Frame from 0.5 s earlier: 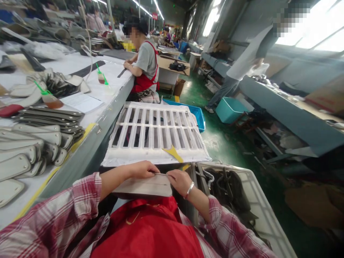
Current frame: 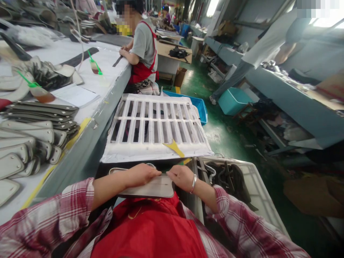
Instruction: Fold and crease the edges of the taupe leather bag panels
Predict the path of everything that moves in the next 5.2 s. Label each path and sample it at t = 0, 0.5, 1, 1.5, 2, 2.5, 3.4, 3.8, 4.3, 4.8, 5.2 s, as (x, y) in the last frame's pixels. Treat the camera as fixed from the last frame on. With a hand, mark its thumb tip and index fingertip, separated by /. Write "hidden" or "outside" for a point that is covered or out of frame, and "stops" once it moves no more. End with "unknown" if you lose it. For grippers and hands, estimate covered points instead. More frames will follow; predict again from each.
taupe and cream leather bag: (146, 188) (146, 187) (141, 184) (135, 181) (138, 181) (142, 181) (137, 183) (138, 181) (138, 176) (139, 174) (137, 172)
right hand: (168, 174)/(170, 179) (163, 174)/(162, 172) (149, 171)/(147, 171) (129, 169)/(127, 169) (120, 167)/(119, 171) (151, 170)/(146, 168) (167, 192)/(167, 194) (164, 190)/(163, 203) (157, 184)/(152, 192) (151, 182)/(147, 189) (141, 178)/(137, 188)

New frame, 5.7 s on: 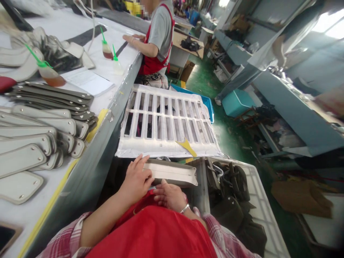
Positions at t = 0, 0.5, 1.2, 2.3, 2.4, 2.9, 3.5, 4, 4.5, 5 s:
taupe and cream leather bag: (167, 173) (165, 173) (170, 180) (169, 179) (169, 179) (167, 179) (166, 180) (174, 181) (176, 180) (175, 185)
yellow plastic scraper: (187, 147) (187, 147) (187, 147) (187, 147) (187, 147) (185, 145) (200, 142) (197, 180) (197, 175) (198, 179)
left hand: (151, 177)/(149, 179) (144, 177)/(144, 179) (135, 185)/(141, 177) (171, 191)/(176, 172) (172, 190)/(178, 172) (172, 187)/(179, 171) (182, 194)/(182, 170) (198, 180)/(197, 175) (202, 160)/(198, 173) (201, 170)/(192, 178)
right hand: (162, 177)/(156, 186) (150, 175)/(144, 187) (140, 190)/(134, 203) (196, 154)/(196, 151) (195, 154)/(196, 150) (191, 148)/(190, 143) (205, 146)/(203, 144) (206, 173)/(205, 177) (195, 162)/(197, 168) (192, 168)/(195, 173)

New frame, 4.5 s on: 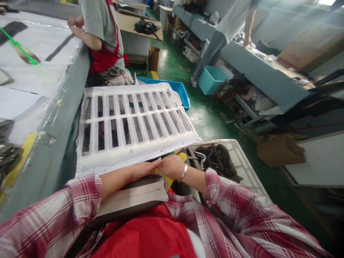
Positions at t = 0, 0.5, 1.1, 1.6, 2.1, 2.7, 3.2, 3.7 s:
taupe and cream leather bag: (132, 196) (133, 202) (132, 208) (131, 209) (132, 207) (129, 206) (127, 202) (132, 209)
yellow plastic scraper: (170, 173) (172, 178) (171, 182) (171, 186) (171, 179) (164, 175) (166, 175) (179, 159)
left hand: (161, 160)/(163, 175) (163, 172)/(159, 183) (162, 180)/(157, 188) (163, 183)/(156, 190) (163, 180)/(158, 187) (154, 195)/(158, 179) (156, 178)/(156, 180) (153, 202)/(150, 166)
right hand: (156, 164)/(163, 168) (153, 173)/(162, 174) (153, 175)/(161, 178) (155, 175)/(163, 180) (151, 177)/(161, 178) (148, 170)/(158, 171) (149, 171)/(156, 170) (176, 158)/(178, 158)

